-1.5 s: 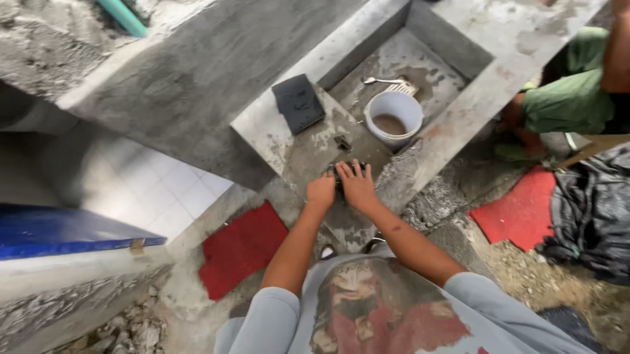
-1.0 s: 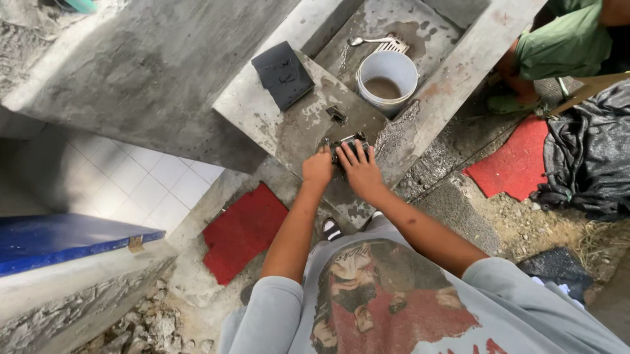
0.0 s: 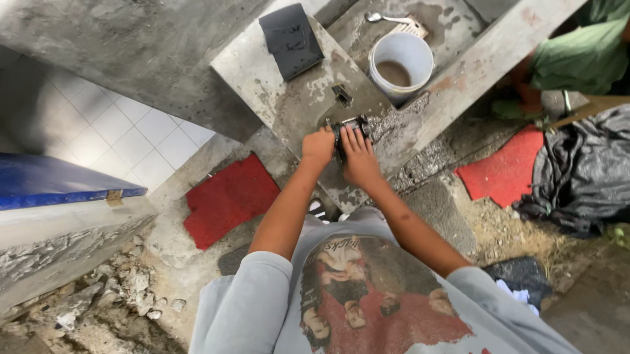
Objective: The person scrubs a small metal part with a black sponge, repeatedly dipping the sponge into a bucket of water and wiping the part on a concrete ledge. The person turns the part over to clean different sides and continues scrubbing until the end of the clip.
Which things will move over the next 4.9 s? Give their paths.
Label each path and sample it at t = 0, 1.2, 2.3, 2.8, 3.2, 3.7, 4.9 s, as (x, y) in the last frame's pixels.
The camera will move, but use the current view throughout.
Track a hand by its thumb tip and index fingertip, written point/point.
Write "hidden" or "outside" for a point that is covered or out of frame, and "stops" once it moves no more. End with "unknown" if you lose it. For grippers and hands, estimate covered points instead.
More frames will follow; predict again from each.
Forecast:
dark metal brake caliper: (348, 131) (348, 130) (336, 135) (337, 135) (351, 142) (342, 143) (341, 140)
small black scrubbing sponge: (340, 147) (337, 146) (443, 231) (437, 244) (443, 250) (437, 248) hidden
left hand: (331, 141)/(327, 127) (329, 145)/(323, 129) (349, 166)/(341, 133) (360, 159)/(342, 131) (350, 117)/(350, 123) (337, 118)/(335, 126) (316, 126)/(312, 128)
right hand: (347, 160)/(340, 120) (344, 146)/(329, 121) (438, 221)/(436, 222) (433, 233)/(431, 234) (439, 239)/(437, 239) (432, 236)/(431, 236) (402, 149)/(398, 134)

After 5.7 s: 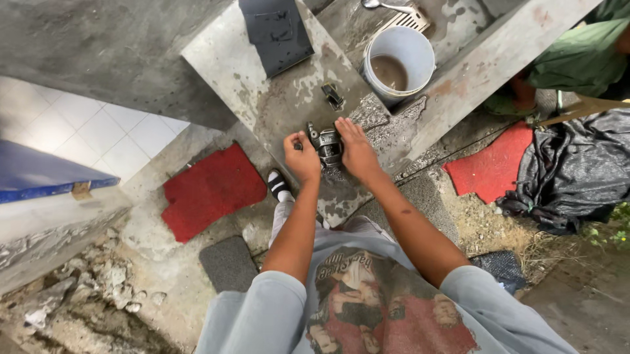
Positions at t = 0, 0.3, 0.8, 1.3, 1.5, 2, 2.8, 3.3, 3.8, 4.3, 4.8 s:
dark metal brake caliper: (327, 146) (331, 144) (324, 145) (335, 121) (332, 126) (329, 128) (330, 121) stops
left hand: (301, 128)/(298, 131) (303, 137)/(301, 133) (303, 139)/(303, 135) (305, 120)/(306, 117) (304, 122)/(306, 118) (306, 123)/(306, 120) (308, 120)/(309, 117) stops
right hand: (340, 139)/(329, 117) (346, 132)/(336, 112) (341, 139)/(322, 121) (337, 139)/(324, 116) (354, 126)/(344, 100) (352, 130)/(340, 103) (343, 129)/(337, 115) (341, 124)/(342, 112) (350, 118)/(341, 104) (350, 125)/(335, 110) (346, 124)/(335, 106)

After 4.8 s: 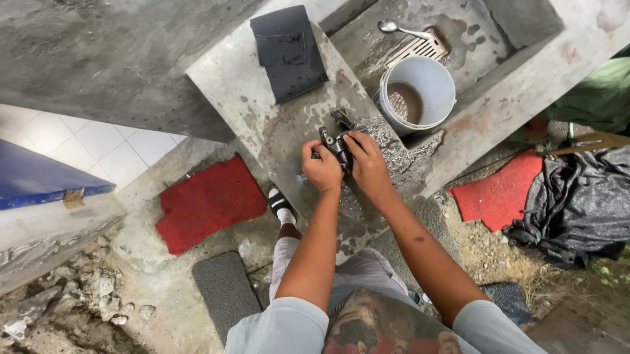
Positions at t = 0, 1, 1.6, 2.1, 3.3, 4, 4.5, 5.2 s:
small black scrubbing sponge: (348, 148) (346, 154) (354, 151) (361, 149) (352, 153) (363, 150) (356, 156) (351, 152)
right hand: (357, 156)/(346, 138) (357, 156)/(344, 140) (360, 151)/(346, 136) (365, 148)/(350, 133) (367, 151)/(355, 135) stops

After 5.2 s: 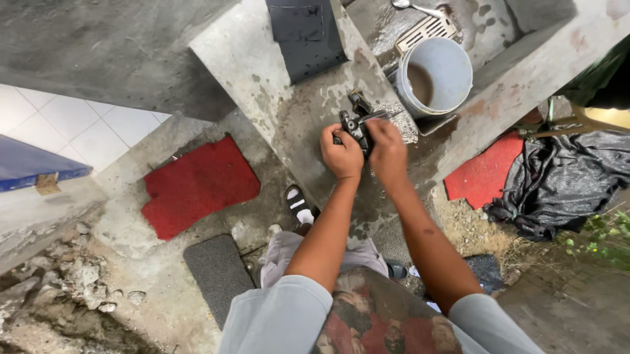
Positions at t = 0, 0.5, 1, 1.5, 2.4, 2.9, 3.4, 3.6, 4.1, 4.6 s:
small black scrubbing sponge: (367, 137) (372, 138) (379, 134) (391, 122) (415, 100) (379, 126) (363, 140) hidden hidden hidden
left hand: (338, 131)/(338, 127) (334, 130)/(335, 127) (331, 130)/(330, 128) (323, 138)/(325, 135) (326, 134)/(326, 130) (335, 119)/(331, 121) (342, 111)/(334, 113) (342, 111)/(335, 114) (343, 109)/(335, 111) (336, 110)/(337, 114)
right hand: (384, 138)/(374, 120) (385, 136)/(374, 120) (382, 139)/(370, 120) (436, 89)/(428, 73) (415, 94)/(408, 92) (386, 128)/(372, 119) (379, 145)/(368, 126) (378, 137)/(373, 120) (379, 135)/(370, 121) (375, 136)/(365, 123)

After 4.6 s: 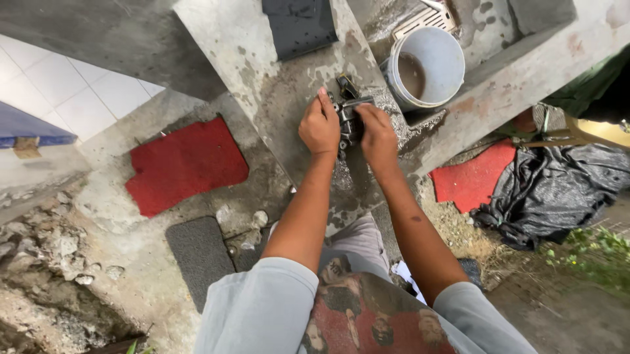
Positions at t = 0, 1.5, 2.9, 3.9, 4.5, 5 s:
dark metal brake caliper: (349, 119) (335, 122) (339, 124) (337, 122) (339, 123) (343, 126)
left hand: (324, 92)/(326, 97) (310, 98)/(315, 97) stops

